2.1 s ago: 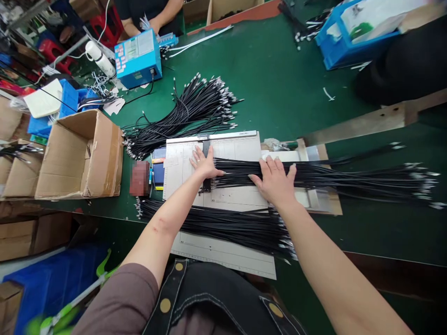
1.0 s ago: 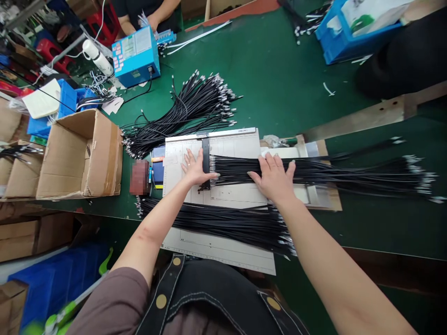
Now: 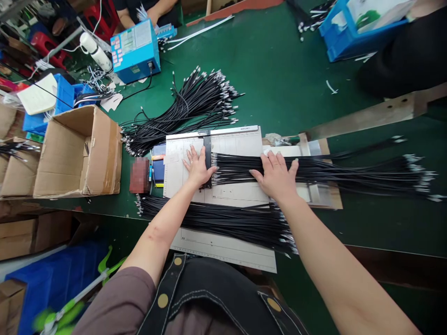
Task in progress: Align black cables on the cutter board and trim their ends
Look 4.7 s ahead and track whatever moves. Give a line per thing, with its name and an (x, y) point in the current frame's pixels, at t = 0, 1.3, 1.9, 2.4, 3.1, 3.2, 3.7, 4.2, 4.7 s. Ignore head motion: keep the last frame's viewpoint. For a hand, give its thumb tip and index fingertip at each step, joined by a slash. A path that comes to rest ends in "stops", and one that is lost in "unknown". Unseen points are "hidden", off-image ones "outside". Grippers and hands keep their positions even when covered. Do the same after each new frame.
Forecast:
bundle of black cables: (314, 170) (315, 171) (313, 171) (313, 170) (310, 164) (309, 162) (317, 161) (328, 163) (308, 166)
left hand: (215, 168)/(203, 148) (213, 175)/(196, 150) (241, 185)/(232, 158) (240, 182)/(229, 154) (232, 169)/(226, 152) (231, 169)/(225, 152) (228, 169)/(222, 153) (229, 173)/(223, 156) (203, 155)/(213, 144)
right hand: (253, 169)/(261, 154) (253, 169)/(261, 154) (254, 166)/(260, 155) (249, 163)/(259, 152) (314, 173)/(318, 164) (365, 184)/(349, 180) (441, 155)/(376, 136) (338, 169)/(344, 148) (253, 167)/(260, 154)

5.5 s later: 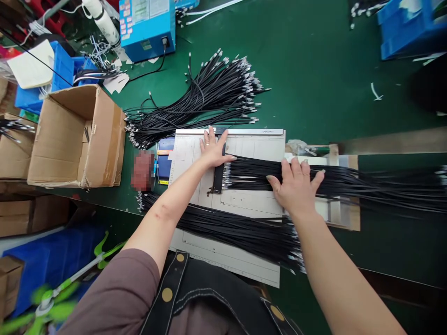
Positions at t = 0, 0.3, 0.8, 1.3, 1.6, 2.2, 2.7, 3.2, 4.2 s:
left hand: (230, 158)/(225, 131) (226, 159)/(223, 128) (230, 155)/(223, 125) (219, 159)/(207, 139) (227, 167)/(213, 145) (230, 173)/(217, 142) (227, 166)/(215, 139) (232, 176)/(220, 145) (230, 185)/(221, 153)

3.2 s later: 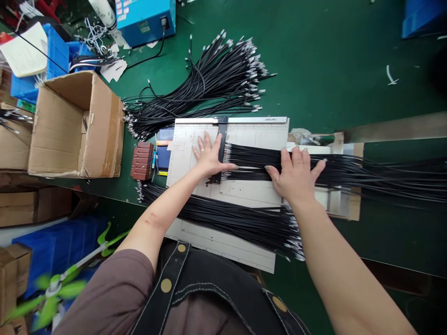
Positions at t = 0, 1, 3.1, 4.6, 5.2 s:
bundle of black cables: (328, 171) (327, 171) (312, 164) (276, 169) (67, 128)
long-handled metal cutter blade: (426, 127) (426, 127) hidden outside outside
left hand: (232, 167)/(220, 134) (229, 175)/(221, 143) (253, 166)/(241, 139) unknown

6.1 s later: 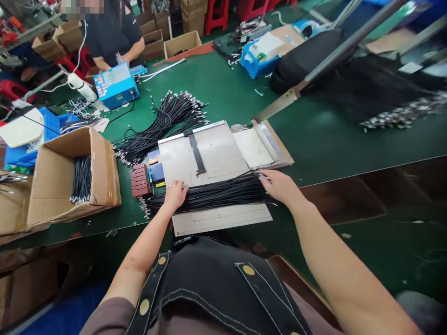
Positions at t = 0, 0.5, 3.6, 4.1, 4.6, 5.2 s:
bundle of black cables: (217, 193) (220, 196) (270, 179) (294, 134) (282, 143) (277, 141)
left hand: (186, 189)/(186, 184) (219, 197)/(213, 185) (258, 184)/(262, 186) (210, 151)/(207, 154) (249, 185)/(233, 165) (227, 182)/(212, 166)
right hand: (261, 178)/(255, 174) (242, 194)/(239, 183) unknown

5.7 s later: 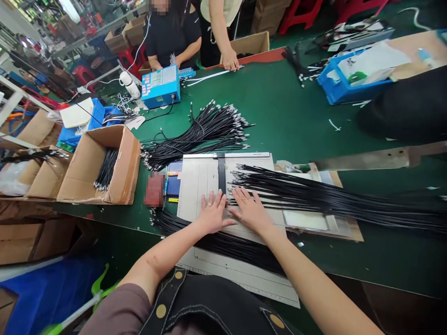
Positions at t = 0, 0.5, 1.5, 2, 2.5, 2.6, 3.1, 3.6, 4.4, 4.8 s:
bundle of black cables: (332, 200) (347, 203) (349, 201) (350, 201) (346, 199) (344, 201) (342, 201) (341, 200) (348, 200) (343, 202)
left hand: (236, 221)/(226, 196) (244, 216)/(236, 192) (245, 203)/(237, 183) (244, 209)/(234, 185) (246, 198)/(235, 179) (246, 199)/(233, 180) (238, 199)/(234, 181) (248, 198)/(236, 177) (239, 193)/(232, 175) (246, 190)/(237, 172)
right hand: (229, 207)/(230, 191) (247, 198)/(253, 183) (239, 195)/(239, 182) (236, 194)/(233, 183) (243, 188)/(243, 176) (242, 187)/(243, 176) (233, 190)/(232, 177) (245, 187)/(247, 173) (232, 187)/(227, 174) (245, 184)/(243, 172)

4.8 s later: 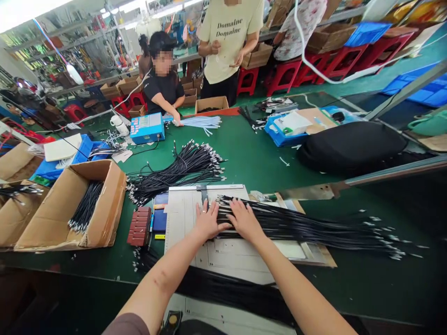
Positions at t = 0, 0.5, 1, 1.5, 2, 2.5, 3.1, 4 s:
bundle of black cables: (307, 229) (303, 223) (302, 224) (304, 225) (304, 225) (303, 223) (302, 222) (299, 222)
left hand: (229, 221)/(219, 203) (230, 226)/(218, 209) (229, 224)/(219, 206) (225, 216)/(217, 200) (226, 216)/(217, 200) (220, 213)/(215, 199) stops
right hand: (227, 215)/(225, 203) (223, 217)/(220, 205) (229, 215)/(229, 204) (219, 213)/(215, 202) (219, 211)/(214, 200) (217, 214)/(211, 203) (218, 210)/(215, 201) (219, 209)/(212, 197)

